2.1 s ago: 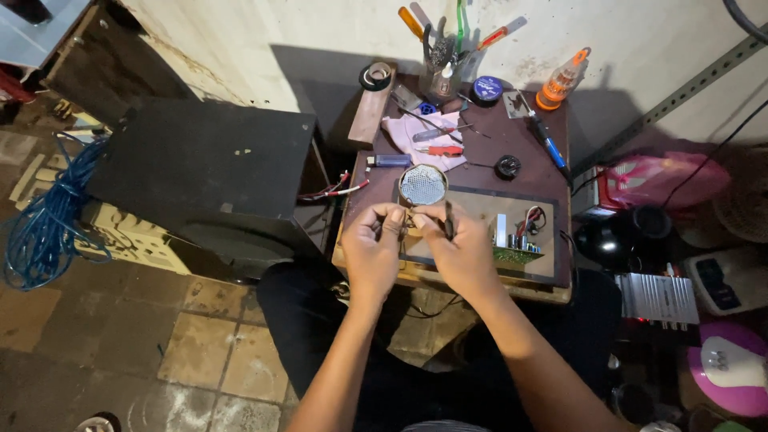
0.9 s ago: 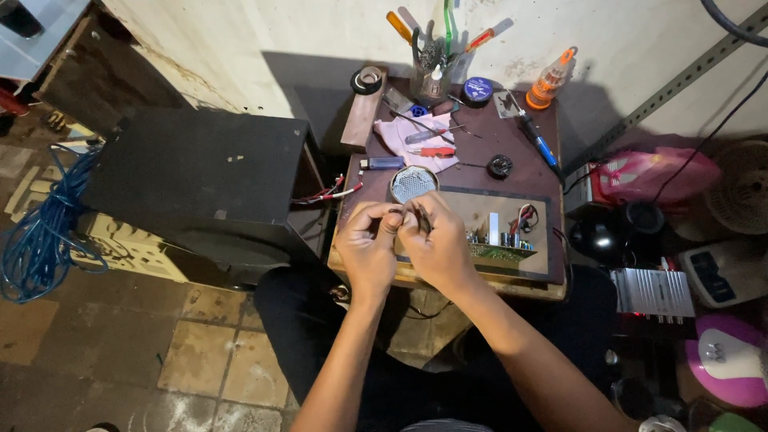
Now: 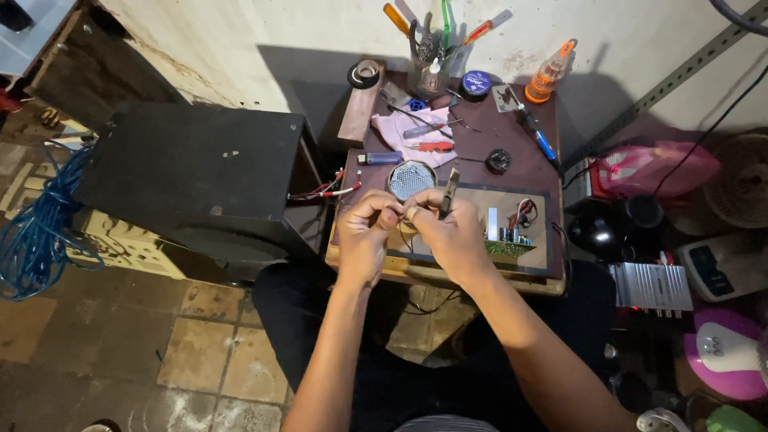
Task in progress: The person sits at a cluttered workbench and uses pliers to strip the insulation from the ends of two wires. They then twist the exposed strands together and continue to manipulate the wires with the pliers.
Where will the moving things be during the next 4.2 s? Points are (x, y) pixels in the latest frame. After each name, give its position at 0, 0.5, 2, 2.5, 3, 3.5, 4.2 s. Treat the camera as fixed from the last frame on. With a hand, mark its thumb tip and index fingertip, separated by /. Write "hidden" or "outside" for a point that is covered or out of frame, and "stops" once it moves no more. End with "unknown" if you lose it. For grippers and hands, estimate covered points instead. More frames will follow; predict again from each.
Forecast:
slim metal cutting tool with dark grip: (448, 199) (445, 198) (446, 209) (445, 206) (434, 215) (462, 219) (460, 243)
thin black wires with small component: (402, 221) (392, 218) (403, 213) (403, 208) (406, 203) (408, 203) (418, 216)
left hand: (396, 204)/(401, 211) (386, 211)/(393, 212) (400, 210)/(398, 198) (400, 210)/(396, 214) (399, 207)/(396, 207) (401, 209)/(405, 207) (418, 225)/(414, 207)
right hand: (415, 211)/(404, 216) (404, 215)/(394, 212) (412, 209)/(411, 207) (417, 204)/(410, 215) (416, 209)/(418, 215) (422, 204)/(419, 198) (428, 217)/(421, 211)

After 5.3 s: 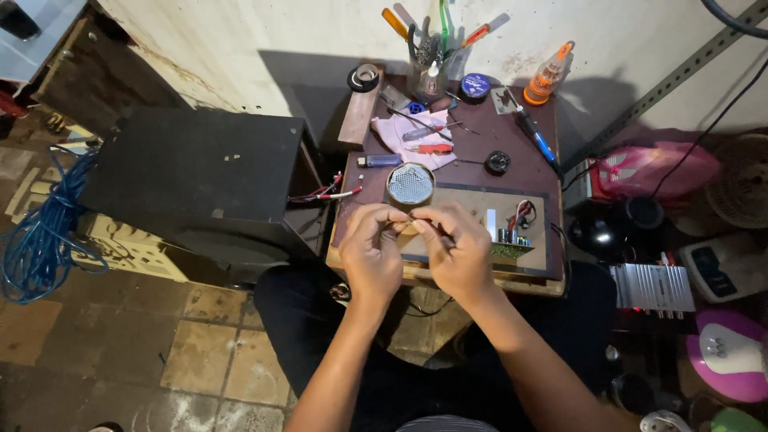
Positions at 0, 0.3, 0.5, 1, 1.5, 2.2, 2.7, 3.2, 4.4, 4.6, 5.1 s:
slim metal cutting tool with dark grip: (448, 240) (458, 231) (459, 225) (449, 235) (464, 224) (468, 218) (459, 216) (462, 208) (438, 226) (439, 223) (464, 203)
thin black wires with small component: (409, 218) (416, 220) (418, 214) (412, 215) (415, 214) (422, 210) (416, 219) (416, 224) (411, 208) stops
left hand: (395, 214)/(404, 220) (404, 222)/(411, 222) (406, 231)/(400, 214) (407, 222)/(400, 209) (427, 227)/(408, 203) (418, 224)/(418, 202) (414, 217)/(414, 216) (417, 219)/(417, 223) (402, 203)/(410, 204) (400, 203)/(408, 204) (405, 204)/(401, 194)
right hand: (418, 215)/(415, 213) (408, 227)/(425, 205) (412, 222)/(424, 204) (421, 220)/(423, 214) (434, 213)/(427, 220) (438, 210)/(427, 219) (428, 214)/(419, 222) (426, 215)/(419, 223) (426, 203)/(417, 205) stops

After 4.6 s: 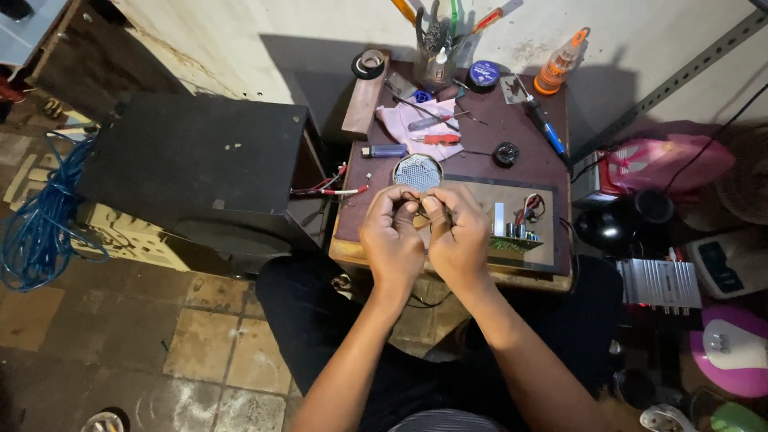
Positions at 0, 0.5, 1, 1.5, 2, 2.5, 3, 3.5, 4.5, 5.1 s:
slim metal cutting tool with dark grip: (448, 217) (474, 197) (467, 197) (473, 192) (466, 194) (456, 197) (453, 199) (456, 185) (448, 143) (457, 122)
thin black wires with small component: (419, 200) (422, 198) (424, 201) (424, 201) (423, 196) (415, 189) (425, 192) (426, 174) (416, 136) (423, 144)
left hand: (407, 195)/(416, 197) (413, 197)/(409, 187) (416, 200)/(416, 202) (414, 201)/(417, 201) (414, 191)/(412, 177) (406, 187)/(405, 178) (417, 193)/(421, 188) (412, 169)/(424, 164) (409, 137)/(416, 126) (411, 146)/(419, 139)
right hand: (434, 191)/(425, 196) (438, 192)/(430, 198) (440, 192)/(433, 205) (439, 187)/(435, 206) (437, 185)/(430, 192) (428, 187)/(425, 187) (435, 191)/(430, 192) (438, 175)/(434, 176) (425, 138)/(421, 140) (431, 139)/(428, 145)

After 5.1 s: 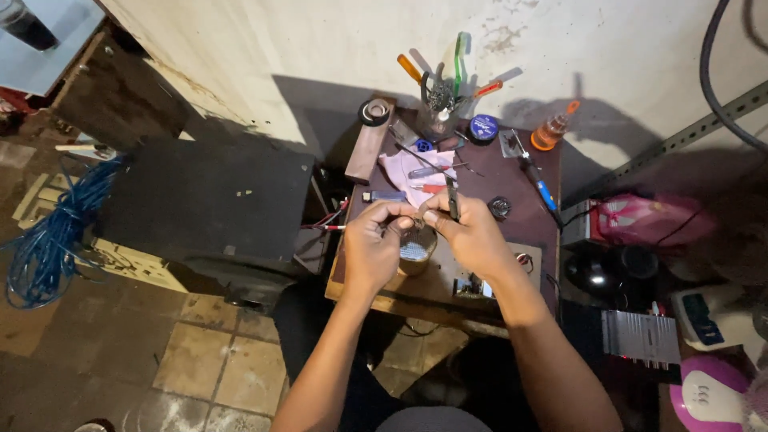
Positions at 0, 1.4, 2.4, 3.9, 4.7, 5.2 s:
slim metal cutting tool with dark grip: (452, 202) (459, 212) (456, 209) (428, 243) (419, 238) (420, 235)
left hand: (409, 218)/(416, 214) (424, 230)/(416, 214) (412, 228)/(408, 243) (400, 219)/(410, 234) (395, 222)/(407, 235) (394, 219)/(406, 233)
right hand: (427, 214)/(425, 220) (430, 216)/(422, 208) (416, 222)/(414, 226) (428, 259)/(430, 240) (421, 256)/(423, 238) (423, 255)/(423, 241)

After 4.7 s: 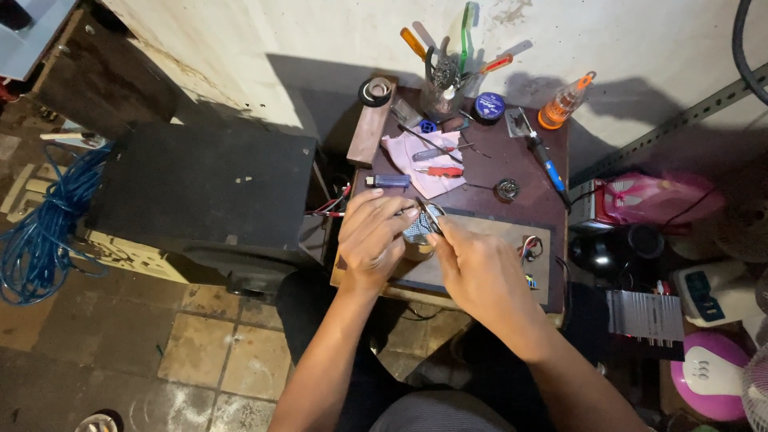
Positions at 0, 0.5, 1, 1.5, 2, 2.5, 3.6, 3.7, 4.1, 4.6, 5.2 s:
slim metal cutting tool with dark grip: (432, 222) (433, 219) (439, 219) (471, 215) (455, 193) (443, 196) (442, 194) (448, 193) (448, 217) (451, 214) (439, 204)
thin black wires with small component: (420, 206) (420, 205) (424, 204) (424, 207) (422, 205) (410, 205) (414, 214) (414, 213) (409, 212) (408, 214) (399, 212)
left hand: (409, 207)/(421, 220) (407, 203)/(420, 218) (410, 201)/(423, 216) (396, 202)/(412, 215) (426, 209)/(421, 201) (398, 198)/(409, 203) (395, 228)/(418, 223) (394, 225)/(417, 220) (408, 217)/(409, 209) (406, 216)/(409, 228) (398, 215)/(402, 224)
right hand: (434, 241)/(436, 223) (437, 241)/(435, 226) (445, 242)/(445, 239) (442, 211)/(441, 197) (430, 198)/(426, 199) (421, 195)/(417, 197) (417, 211)/(419, 213) (417, 208)/(420, 209) (416, 206)/(411, 205) (413, 208)/(414, 207) (411, 204)/(404, 214)

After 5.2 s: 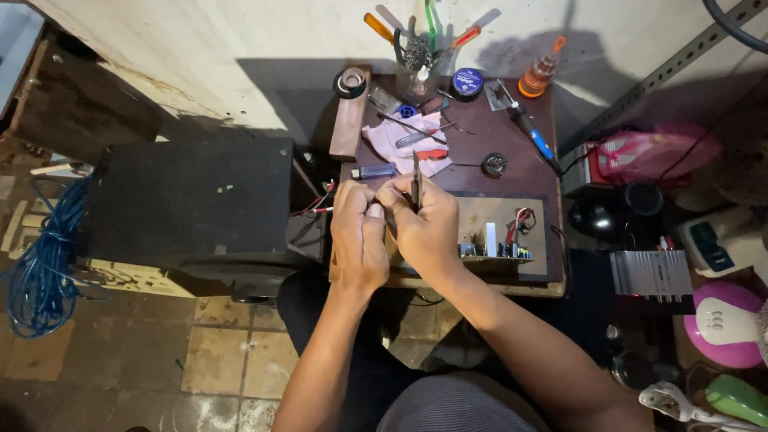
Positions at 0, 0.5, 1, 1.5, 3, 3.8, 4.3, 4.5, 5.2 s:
slim metal cutting tool with dark grip: (416, 187) (425, 177) (427, 179) (422, 188) (421, 184) (428, 165) (441, 190) (437, 201) (430, 189)
left hand: (374, 203)/(381, 212) (368, 207)/(377, 213) (366, 209)/(375, 217) (348, 192)/(363, 211) (370, 195)/(379, 190) (350, 195)/(375, 205) (368, 202)/(367, 195) (380, 208)/(376, 204) (372, 213)/(371, 213)
right hand: (389, 190)/(382, 202) (381, 188)/(379, 192) (382, 191)/(383, 199) (383, 204)/(379, 190) (384, 181)/(380, 189) (383, 179)/(382, 184) (393, 186)/(388, 181) (394, 189)/(390, 187) (381, 205)/(381, 186)

